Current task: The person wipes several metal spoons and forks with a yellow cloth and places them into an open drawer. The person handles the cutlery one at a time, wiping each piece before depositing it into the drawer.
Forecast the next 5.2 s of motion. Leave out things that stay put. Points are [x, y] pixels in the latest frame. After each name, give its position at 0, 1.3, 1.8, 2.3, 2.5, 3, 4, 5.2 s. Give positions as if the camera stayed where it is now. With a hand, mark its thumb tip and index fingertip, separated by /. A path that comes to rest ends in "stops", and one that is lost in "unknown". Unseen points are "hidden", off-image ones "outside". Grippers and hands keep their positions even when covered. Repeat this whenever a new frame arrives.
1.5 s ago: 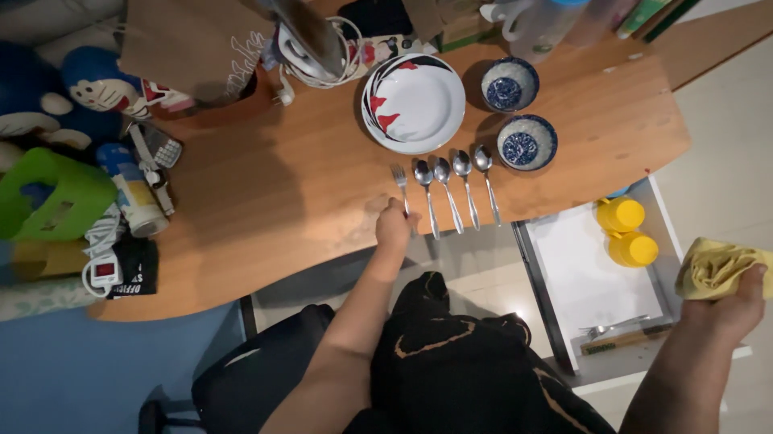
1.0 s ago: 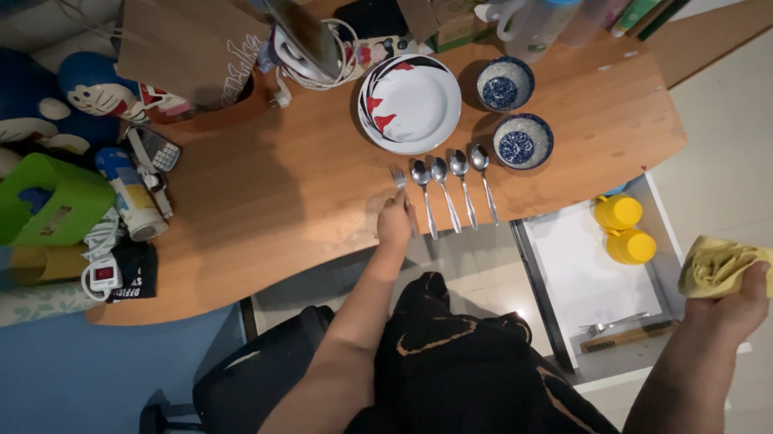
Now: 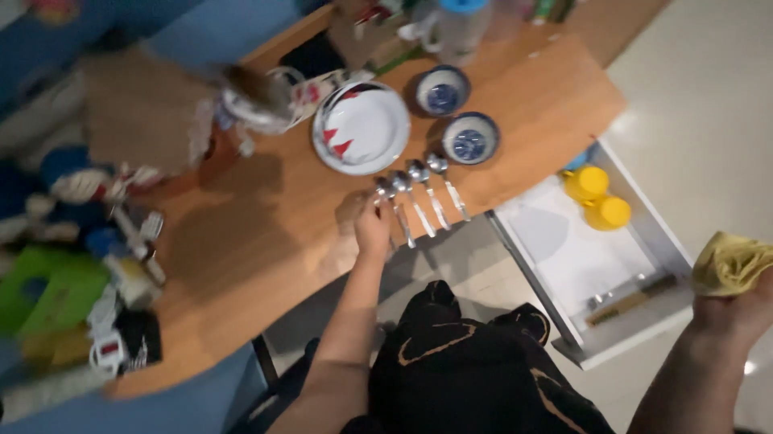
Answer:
yellow cloth: [731, 263] outside outside [763, 259] [693, 251] [604, 254] [613, 212] [686, 225]
metal fork: [616, 291] [591, 277] [600, 249] [711, 253] [679, 250] hidden hidden hidden
left hand: [383, 200]/[380, 193] [578, 260]/[577, 261] [574, 259]/[568, 253] [672, 267]/[681, 272] [636, 269]/[637, 284] [560, 271]/[552, 291] [566, 252]/[574, 263] [642, 270]/[644, 286]
right hand: [770, 250]/[756, 250] outside outside [750, 273]/[748, 235] [686, 282]/[686, 233] [589, 265]/[606, 230] [598, 215]/[617, 189] [673, 237]/[674, 208]

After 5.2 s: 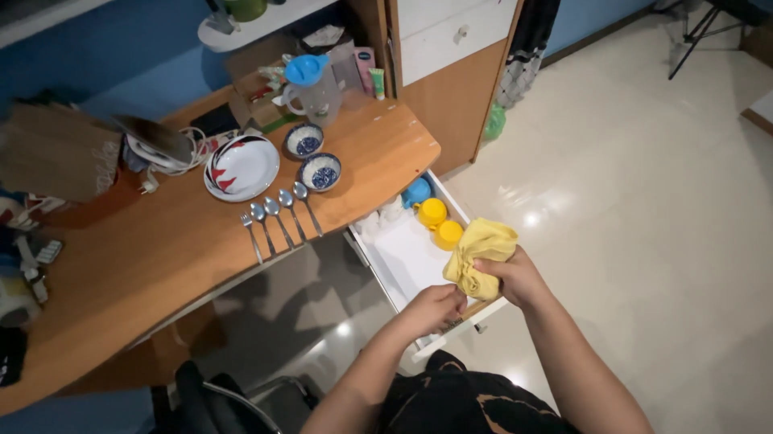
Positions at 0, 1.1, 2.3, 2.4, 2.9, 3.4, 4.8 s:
yellow cloth: [479, 256] [487, 244] [407, 235] [410, 238] [426, 244] [439, 232] [487, 220]
left hand: [460, 296]/[463, 311] [457, 280]/[458, 296] [393, 277]/[394, 293] [392, 281]/[390, 297] [403, 281]/[399, 297] [417, 272]/[413, 289] [663, 433]/[647, 378]
right hand: [468, 264]/[474, 245] [473, 251]/[480, 233] [398, 235]/[411, 223] [400, 241]/[413, 228] [418, 242]/[428, 234] [430, 233]/[439, 224] [477, 224]/[479, 212]

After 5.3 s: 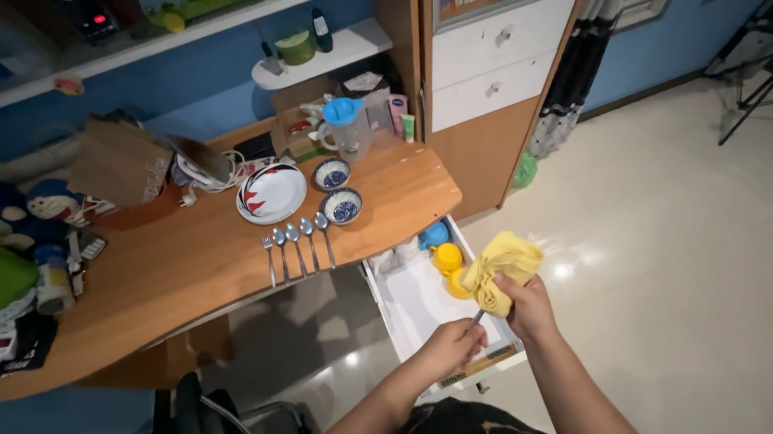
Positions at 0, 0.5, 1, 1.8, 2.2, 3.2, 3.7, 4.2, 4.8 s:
yellow cloth: [501, 270] [480, 275] [465, 276] [433, 254] [437, 256] [523, 315] [577, 333] [602, 319] [643, 331]
left hand: [480, 327]/[482, 346] [482, 323]/[483, 340] [463, 322]/[464, 340] [408, 293]/[407, 309] [404, 292]/[399, 309] [477, 337]/[466, 349] [521, 345]/[513, 357] [567, 359]/[559, 373] [605, 357]/[593, 370]
right hand: [496, 277]/[496, 263] [476, 281]/[476, 265] [459, 282]/[459, 268] [421, 264]/[434, 241] [424, 265]/[439, 240] [508, 314]/[529, 303] [561, 333]/[582, 320] [587, 321]/[602, 308] [630, 339]/[645, 321]

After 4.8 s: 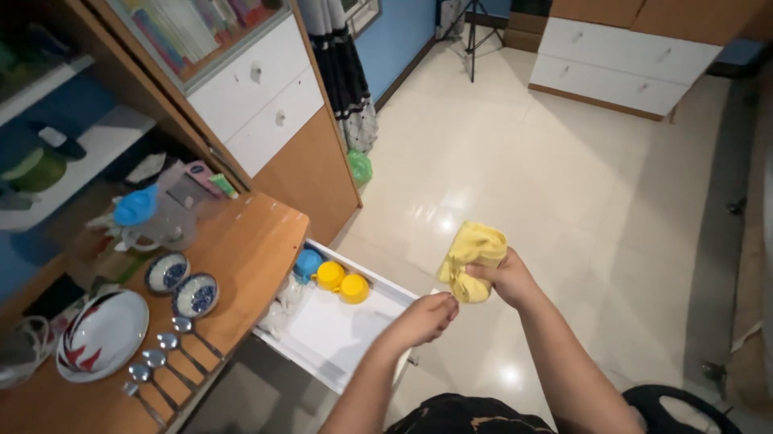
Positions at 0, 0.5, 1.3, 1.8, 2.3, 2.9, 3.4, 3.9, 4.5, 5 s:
yellow cloth: [471, 258] [439, 263] [372, 268] [319, 284] [289, 304] [274, 303] [280, 286] [296, 270] [305, 274] [298, 278]
left hand: [455, 300]/[453, 317] [435, 305]/[433, 324] [377, 314]/[379, 333] [316, 334]/[320, 351] [279, 355]/[284, 373] [273, 358]/[278, 376] [289, 338]/[297, 352] [318, 312]/[327, 325] [315, 316]/[328, 331] [304, 320]/[315, 336]
right hand: [466, 271]/[468, 249] [433, 274]/[430, 260] [368, 279]/[365, 265] [313, 296]/[315, 277] [277, 314]/[289, 294] [266, 312]/[271, 291] [273, 296]/[276, 278] [289, 277]/[295, 271] [301, 285]/[296, 274] [298, 289]/[290, 277]

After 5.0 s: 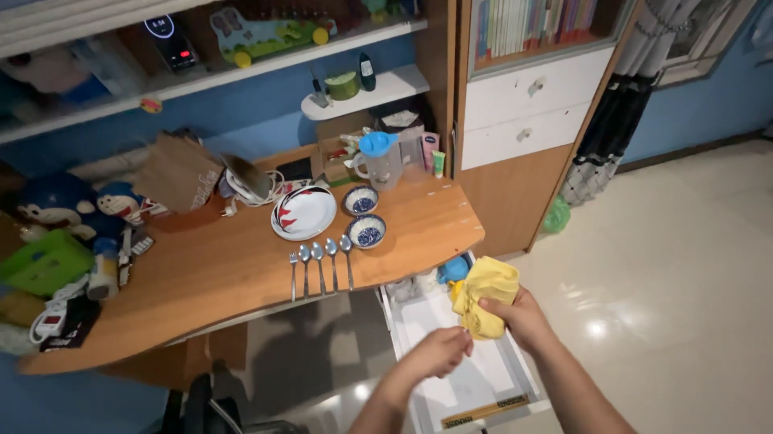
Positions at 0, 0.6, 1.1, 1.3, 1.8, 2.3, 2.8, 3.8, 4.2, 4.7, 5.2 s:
yellow cloth: [487, 294] [482, 295] [454, 296] [456, 301] [462, 298] [488, 295] [487, 291] [482, 289] [469, 288] [456, 279] [434, 292]
metal fork: hidden hidden hidden [429, 336] [428, 326] [453, 321] [462, 325] hidden hidden hidden hidden
left hand: [470, 331]/[469, 351] [459, 334]/[462, 353] [438, 340]/[443, 356] [429, 341]/[428, 359] [424, 331]/[420, 349] [450, 327]/[445, 342] [459, 328]/[457, 346] [475, 332]/[476, 352] [463, 336]/[464, 351] [445, 327]/[448, 342] [421, 337]/[421, 348]
right hand: [482, 303]/[479, 287] [475, 298]/[479, 288] [443, 296]/[457, 287] [442, 305]/[459, 290] [450, 297]/[467, 287] [479, 295]/[487, 285] [479, 293]/[486, 282] [476, 294]/[477, 281] [463, 293]/[465, 280] [447, 285]/[453, 270] [429, 296]/[433, 280]

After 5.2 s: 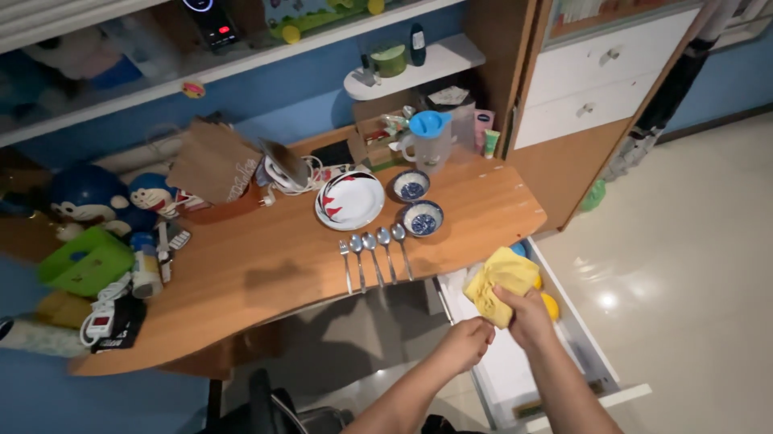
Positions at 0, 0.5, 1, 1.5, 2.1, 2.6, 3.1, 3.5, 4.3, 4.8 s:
yellow cloth: [500, 283] [483, 273] [511, 272] [529, 275] [538, 276] [525, 277] [518, 282] [504, 270] [519, 276] [558, 291]
left hand: [488, 330]/[489, 342] [472, 311]/[471, 330] [496, 315]/[495, 331] [521, 316]/[522, 333] [534, 316]/[540, 334] [524, 319]/[529, 336] [518, 328]/[522, 346] [496, 311]/[498, 329] [486, 308]/[482, 322] [517, 317]/[512, 332]
right hand: [495, 288]/[496, 271] [478, 276]/[484, 260] [503, 275]/[510, 261] [524, 276]/[526, 267] [535, 278]/[533, 268] [520, 277]/[518, 267] [515, 285]/[517, 269] [499, 276]/[496, 264] [512, 284]/[514, 267] [550, 297]/[553, 282]

